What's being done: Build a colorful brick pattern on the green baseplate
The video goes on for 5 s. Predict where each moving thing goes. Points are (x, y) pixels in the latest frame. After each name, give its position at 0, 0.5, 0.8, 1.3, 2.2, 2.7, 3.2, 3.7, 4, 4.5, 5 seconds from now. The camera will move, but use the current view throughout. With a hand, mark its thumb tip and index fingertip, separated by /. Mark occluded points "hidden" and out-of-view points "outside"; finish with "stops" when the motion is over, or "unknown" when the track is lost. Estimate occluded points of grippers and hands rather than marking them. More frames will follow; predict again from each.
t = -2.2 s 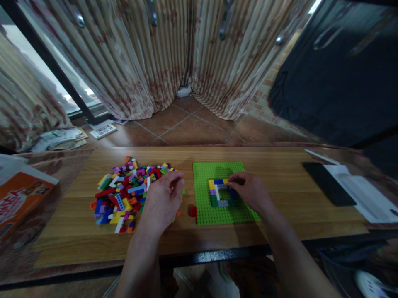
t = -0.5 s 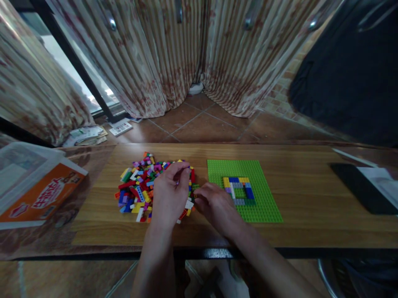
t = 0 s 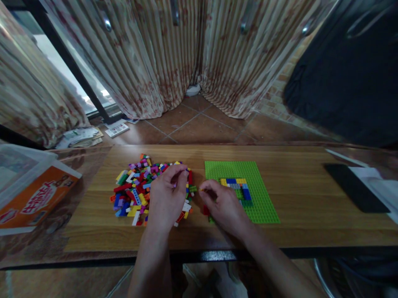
left hand: (187, 172)/(190, 169) (193, 174)/(195, 170) (195, 174)/(197, 171) (197, 174)/(198, 171) (195, 175)/(197, 172) (196, 175)/(198, 173) (196, 175)/(198, 172) (199, 175)/(201, 173) (200, 175)/(201, 173) (195, 176)/(196, 172) (181, 173)/(183, 170)
right hand: (202, 193)/(199, 194) (242, 175)/(236, 172) (246, 178)/(243, 177) (245, 187)/(238, 187) (243, 186)/(241, 186) (243, 185)/(241, 186) (244, 185)/(241, 185) (243, 184)/(241, 185) (244, 185)/(241, 185) (245, 185)/(240, 185) (205, 219)/(200, 212)

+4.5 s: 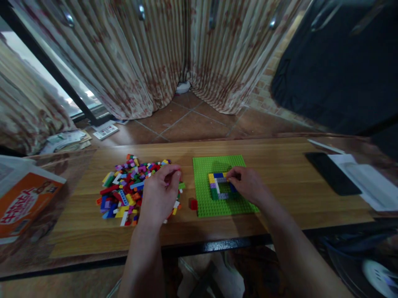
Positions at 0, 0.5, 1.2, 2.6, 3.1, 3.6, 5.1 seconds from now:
blue brick: hidden hidden (170, 188) (224, 184) (222, 186) (221, 185) (221, 183)
left hand: (179, 172)/(181, 169) (164, 171)/(168, 168) (169, 191)/(175, 183) (194, 180)/(196, 181) (193, 180)/(194, 183) (192, 180)/(193, 182) (190, 181)/(191, 182)
right hand: (231, 178)/(226, 179) (192, 213)/(187, 207) (183, 200)/(176, 190) (226, 190)/(220, 184) (222, 193)/(217, 187) (222, 193)/(217, 185) (220, 183)/(219, 184)

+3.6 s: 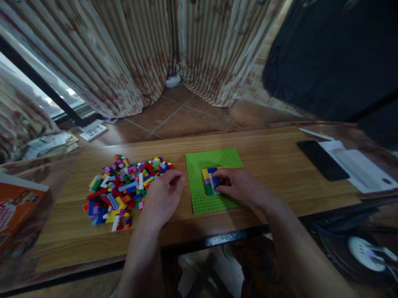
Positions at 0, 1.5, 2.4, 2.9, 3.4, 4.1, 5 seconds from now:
left hand: (185, 178)/(187, 180) (183, 179)/(184, 180) (183, 180)/(185, 181) (182, 180)/(184, 181) (182, 179)/(183, 181) (183, 179)/(186, 180) (198, 178)/(201, 176)
right hand: (217, 188)/(212, 182) (214, 179)/(213, 180) (213, 181)/(213, 179) (212, 181)/(213, 182) (216, 177)/(214, 180) (219, 182)/(215, 183) (219, 180)/(214, 183)

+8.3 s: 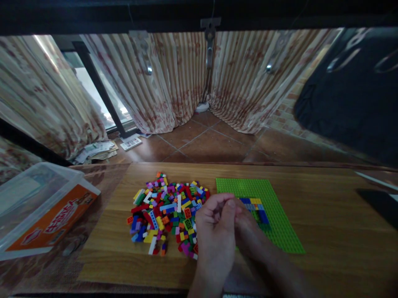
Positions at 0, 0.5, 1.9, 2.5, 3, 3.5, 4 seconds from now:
lime green brick: hidden (231, 200) (258, 209) (254, 211) (237, 213) (220, 216) (203, 218)
left hand: (233, 200)/(235, 197) (222, 195)/(217, 189) (251, 206)/(243, 201) (249, 208)/(245, 204) (253, 207)/(254, 202) (230, 203)/(234, 198) (276, 233)/(287, 225)
right hand: (220, 212)/(212, 212) (238, 208)/(225, 196) (262, 217)/(256, 208) (258, 217)/(254, 210) (228, 219)/(222, 223) unknown

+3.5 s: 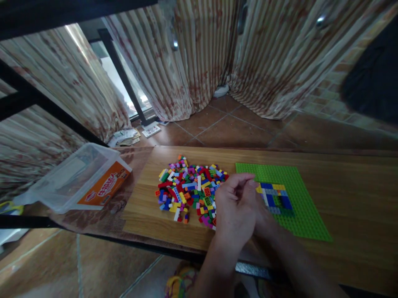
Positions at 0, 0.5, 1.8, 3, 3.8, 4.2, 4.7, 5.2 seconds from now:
lime green brick: (239, 196) (221, 197) stops
left hand: (253, 182)/(257, 178) (302, 212)/(316, 205) (273, 191)/(285, 187) (219, 171)/(223, 164) (167, 178)/(166, 172) (166, 179)/(165, 174) (167, 179)/(165, 174) (168, 182)/(167, 175)

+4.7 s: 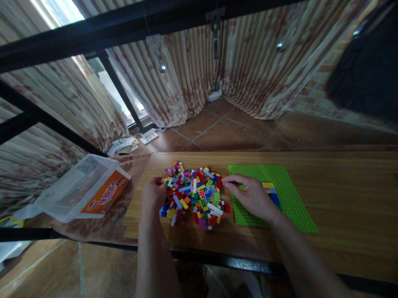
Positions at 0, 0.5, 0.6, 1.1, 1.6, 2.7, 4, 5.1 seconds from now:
dark green brick: hidden hidden hidden (198, 178) (211, 184) hidden (146, 184) (123, 193)
left hand: (164, 184)/(162, 179) (165, 187)/(164, 180) (165, 186)/(164, 179) (202, 182)/(195, 173) (213, 188)/(212, 180) (209, 183)/(209, 179) (144, 177)/(147, 176) (121, 186)/(123, 185)
right hand: (227, 183)/(220, 184) (221, 186)/(215, 186) (220, 186)/(214, 187) (214, 190)/(208, 190) (213, 193)/(206, 182) (217, 191)/(211, 177) (212, 218)/(211, 218) (164, 214)/(160, 201)

